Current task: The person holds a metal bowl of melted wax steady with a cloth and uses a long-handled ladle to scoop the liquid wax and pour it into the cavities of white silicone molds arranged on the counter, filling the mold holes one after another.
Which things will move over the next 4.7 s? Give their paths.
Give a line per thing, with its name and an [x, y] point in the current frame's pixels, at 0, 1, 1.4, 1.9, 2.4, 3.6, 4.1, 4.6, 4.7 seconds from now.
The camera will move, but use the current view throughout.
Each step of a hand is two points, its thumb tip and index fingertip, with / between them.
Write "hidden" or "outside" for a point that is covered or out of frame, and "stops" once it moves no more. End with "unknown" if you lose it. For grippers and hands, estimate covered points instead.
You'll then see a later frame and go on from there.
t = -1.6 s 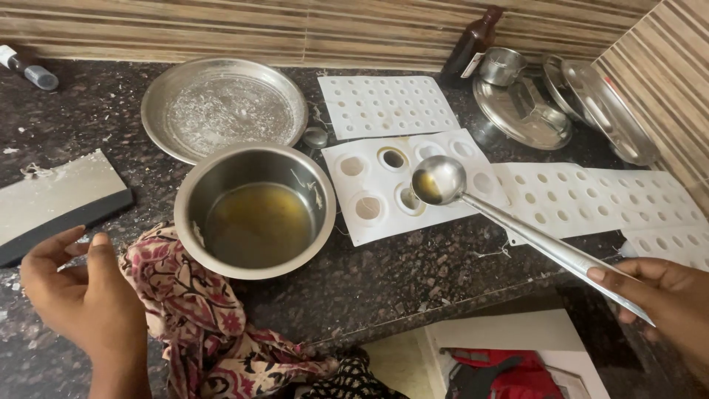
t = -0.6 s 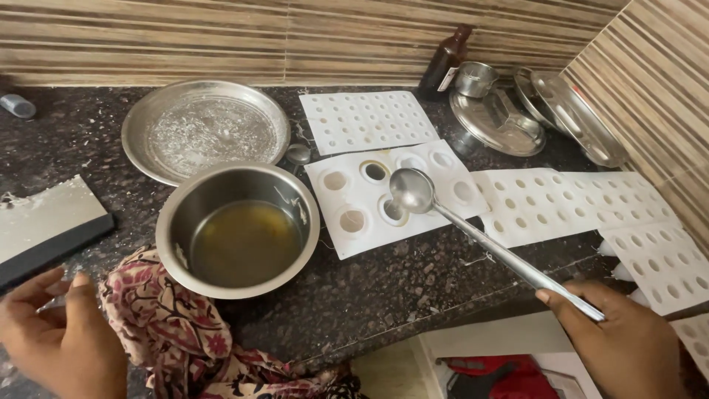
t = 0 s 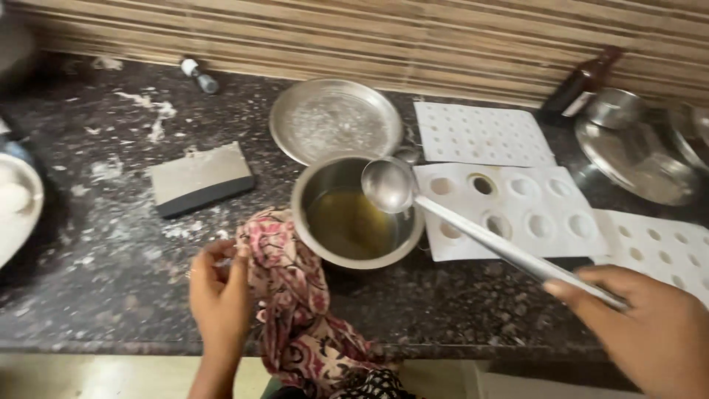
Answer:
long-handled steel ladle: [482, 236] [435, 235] [529, 228] [614, 270] [623, 283] [634, 278] [630, 273] [634, 278] [631, 279]
left hand: [239, 253]/[229, 244] [230, 277]/[221, 269] [270, 254]/[251, 242] [393, 279]/[394, 276] [504, 264]/[505, 273] [509, 270]/[518, 259] stops
right hand: [560, 292]/[579, 290] [503, 254]/[513, 268] [613, 267]/[613, 281] outside outside outside outside outside outside

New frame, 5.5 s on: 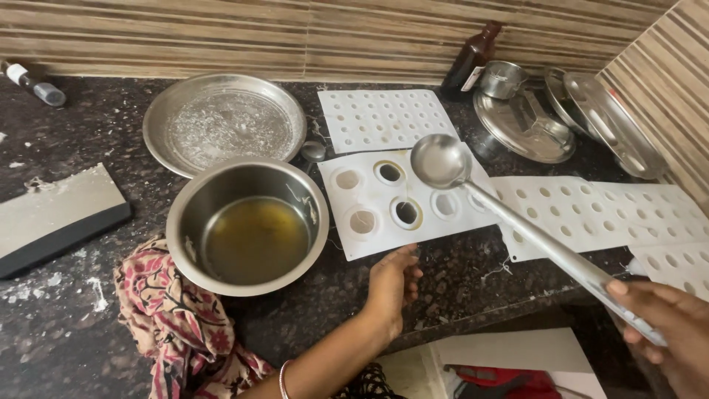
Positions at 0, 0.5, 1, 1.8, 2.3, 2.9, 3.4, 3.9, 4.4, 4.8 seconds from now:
long-handled steel ladle: [526, 231] [399, 214] [337, 228] [438, 206] [521, 236] [516, 243] [520, 241] [520, 240] [520, 242] [524, 236]
left hand: [411, 259]/[417, 247] [395, 335]/[406, 342] [197, 357]/[205, 361] [39, 277]/[48, 273] [40, 246]/[48, 244] [21, 256]/[43, 242] [27, 258]/[42, 246] [28, 262]/[44, 248] [35, 265]/[41, 258] [75, 264]/[79, 264]
right hand: [612, 288]/[613, 301] [469, 251]/[489, 246] [388, 238]/[402, 227] [518, 240]/[524, 252] [599, 281]/[608, 293] [593, 286]/[605, 303] [595, 287]/[610, 305] [594, 288]/[611, 304] [591, 287]/[611, 302] [604, 285]/[618, 297]

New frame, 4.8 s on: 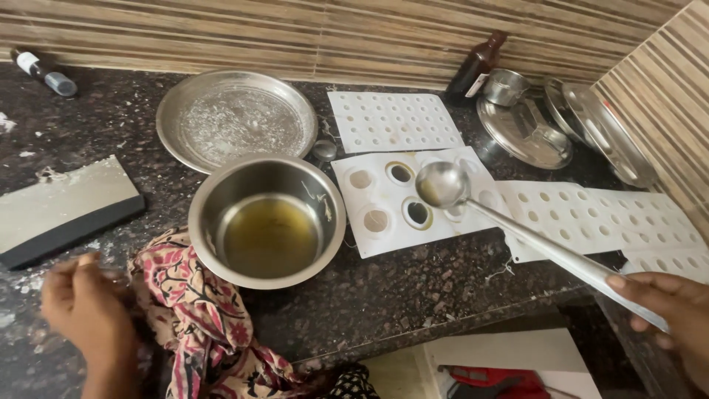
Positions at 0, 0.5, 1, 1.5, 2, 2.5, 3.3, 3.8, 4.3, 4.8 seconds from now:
long-handled steel ladle: [530, 237] [418, 218] [351, 229] [334, 252] [359, 237] [405, 207] [454, 198] [457, 197] [453, 202] [402, 208]
steel bowl of melted wax: [267, 221] [267, 221] [267, 221] [273, 219] [281, 217] stops
pink floral cloth: [199, 316] [199, 316] [193, 318] [221, 310] [227, 309] [234, 307] [218, 301] [212, 308] [219, 310] [231, 312]
left hand: [87, 262]/[91, 263] [180, 276]/[157, 258] [157, 244]/[158, 235] [220, 230]/[204, 227] [213, 222]/[217, 226] [204, 216]/[216, 221] [140, 232]/[172, 247] [133, 235]/[167, 235] [148, 236]/[180, 238] [211, 215]/[207, 212]
right hand: [608, 284]/[620, 296] [490, 244]/[502, 253] [399, 256]/[415, 240] [388, 263]/[401, 267] [432, 254]/[432, 261] [481, 226]/[481, 238] [521, 231]/[520, 241] [516, 232]/[517, 239] [511, 248]/[514, 241] [477, 245]/[481, 240]

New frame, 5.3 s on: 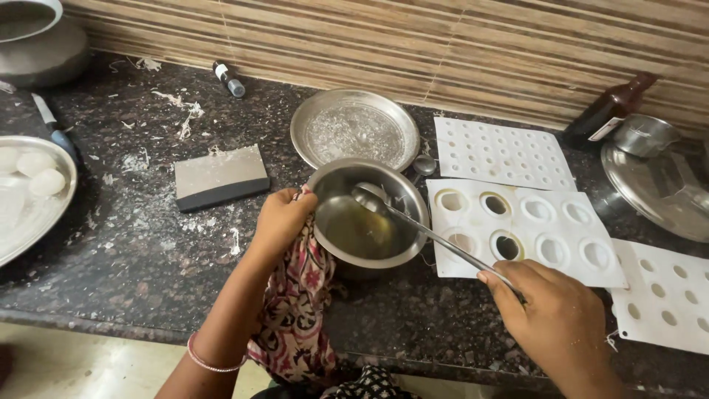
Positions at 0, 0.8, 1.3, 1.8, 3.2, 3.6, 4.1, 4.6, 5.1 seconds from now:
long-handled steel ladle: [434, 237] [453, 226] [441, 237] [422, 250] [541, 248] stops
steel bowl of melted wax: [368, 215] [374, 198] [377, 201] [371, 200] [356, 203] stops
pink floral cloth: [299, 294] [307, 290] [309, 294] [315, 292] [286, 290] [285, 294] stops
left hand: [311, 199]/[312, 205] [322, 188]/[324, 192] [332, 187]/[331, 186] [321, 186]/[311, 190] [235, 222]/[247, 250] [233, 223]/[247, 250] [231, 222]/[248, 248] stops
right hand: [483, 279]/[497, 274] [508, 269]/[519, 261] [485, 262]/[494, 256] [492, 283]/[484, 289] [615, 311]/[611, 318] [615, 312]/[613, 319] [616, 313]/[613, 321] [616, 314]/[620, 318] [604, 315]/[613, 318]

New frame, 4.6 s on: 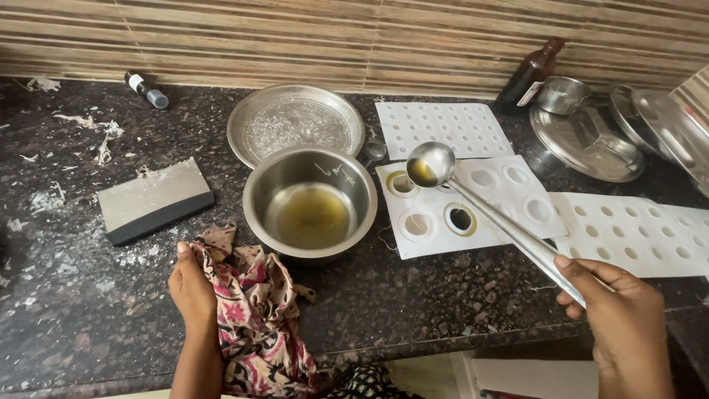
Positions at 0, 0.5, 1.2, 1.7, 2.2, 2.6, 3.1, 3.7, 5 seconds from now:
long-handled steel ladle: [493, 215] [491, 217] [492, 214] [398, 216] [386, 222] [371, 230] [462, 198] [506, 210] [505, 213]
pink floral cloth: [255, 311] [256, 312] [257, 311] [265, 304] [274, 305] [262, 296] [254, 307] [255, 309] [257, 315]
left hand: [180, 247]/[205, 271] [181, 245]/[207, 266] [187, 244]/[209, 268] [204, 233]/[226, 240] [232, 216]/[241, 240] [199, 227]/[216, 234] [199, 245]/[207, 259] stops
right hand: [561, 263]/[565, 266] [551, 265]/[559, 266] [555, 266]/[560, 264] [462, 251]/[470, 242] [435, 239]/[447, 224] [438, 241]/[437, 248] [552, 237]/[545, 240] [587, 249]/[587, 253] [576, 258]/[583, 251]

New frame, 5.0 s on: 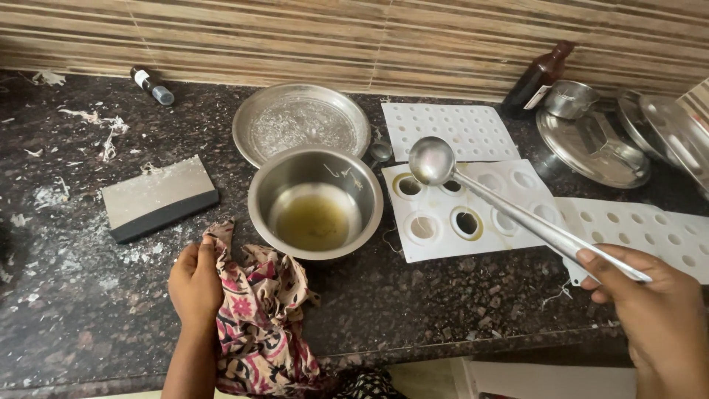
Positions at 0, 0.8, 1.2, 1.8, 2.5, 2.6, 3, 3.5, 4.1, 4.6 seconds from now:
long-handled steel ladle: [513, 213] [468, 222] [397, 226] [387, 230] [422, 211] [424, 211] [427, 201] [484, 171] [498, 167] [497, 171]
steel bowl of melted wax: [316, 203] [316, 203] [324, 200] [343, 202] [360, 201] [363, 201] [386, 177] [447, 125] [476, 105] [489, 108]
pink floral cloth: [263, 310] [273, 304] [274, 291] [289, 283] [290, 284] [292, 282] [294, 265] [343, 212] [387, 163] [398, 159]
left hand: [207, 238]/[215, 257] [228, 259]/[223, 254] [262, 203]/[237, 202] [289, 209]/[278, 210] [286, 206]/[270, 212] [289, 205]/[272, 206] [297, 173]/[278, 161] [368, 116]/[353, 95] [405, 107]/[395, 88] [419, 111]/[411, 93]
right hand: [584, 259]/[590, 252] [555, 282]/[552, 276] [450, 263]/[459, 253] [429, 261]/[436, 251] [470, 240]/[472, 229] [472, 237]/[474, 225] [484, 230]/[486, 217] [540, 216]/[546, 209] [546, 220]/[553, 213] [547, 221]/[551, 214]

